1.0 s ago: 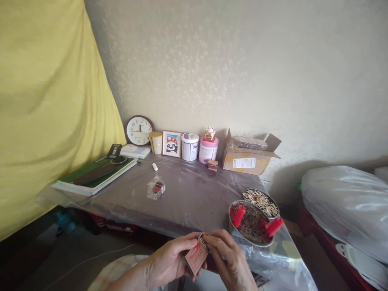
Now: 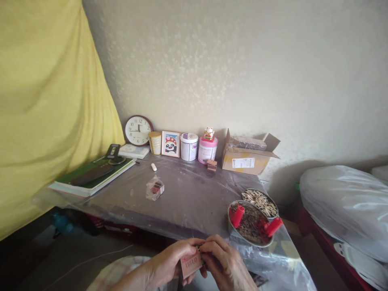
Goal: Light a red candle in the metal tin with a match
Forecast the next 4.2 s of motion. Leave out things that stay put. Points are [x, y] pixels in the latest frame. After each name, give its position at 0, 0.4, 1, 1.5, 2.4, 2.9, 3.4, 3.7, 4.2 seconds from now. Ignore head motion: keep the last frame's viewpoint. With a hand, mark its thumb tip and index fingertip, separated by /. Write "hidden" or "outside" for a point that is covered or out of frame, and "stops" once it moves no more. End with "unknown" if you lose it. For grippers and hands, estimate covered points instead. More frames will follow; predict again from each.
small red matchbox: [192, 264] [191, 263] [193, 262] [190, 244] [191, 236] [203, 233] [212, 228] [216, 228] [215, 225]
wooden matchstick: hidden hidden hidden [215, 234] [204, 238] [211, 233] [228, 226] [225, 229] [232, 231]
left hand: [198, 246]/[211, 249] [198, 252]/[209, 254] [195, 254]/[210, 249] [193, 233]/[199, 233] [194, 218]/[196, 228] [204, 218]/[209, 222] [210, 226]/[213, 218] [212, 226]/[217, 220] [213, 226]/[216, 220]
right hand: [204, 253]/[198, 255] [203, 254]/[199, 258] [204, 255]/[204, 264] [218, 236]/[214, 239] [205, 246]/[203, 242] [209, 239]/[208, 233] [235, 231]/[236, 227] [228, 238]/[226, 239] [239, 243]/[236, 239]

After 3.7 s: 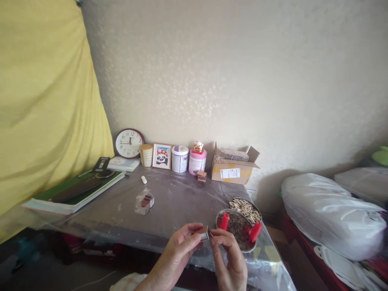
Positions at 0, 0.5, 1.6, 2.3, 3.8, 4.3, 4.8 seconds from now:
wooden matchstick: [211, 234] [216, 235] [242, 222] [234, 217] [233, 216] [263, 218] [263, 224]
left hand: [199, 232]/[203, 226] [199, 231]/[202, 227] [195, 226]/[198, 223] stops
right hand: [213, 244]/[212, 244] [222, 246]/[219, 241] [246, 228]/[246, 227] [238, 223]/[238, 223] [238, 223]/[238, 222] [267, 223]/[268, 224] [266, 225]/[264, 227]

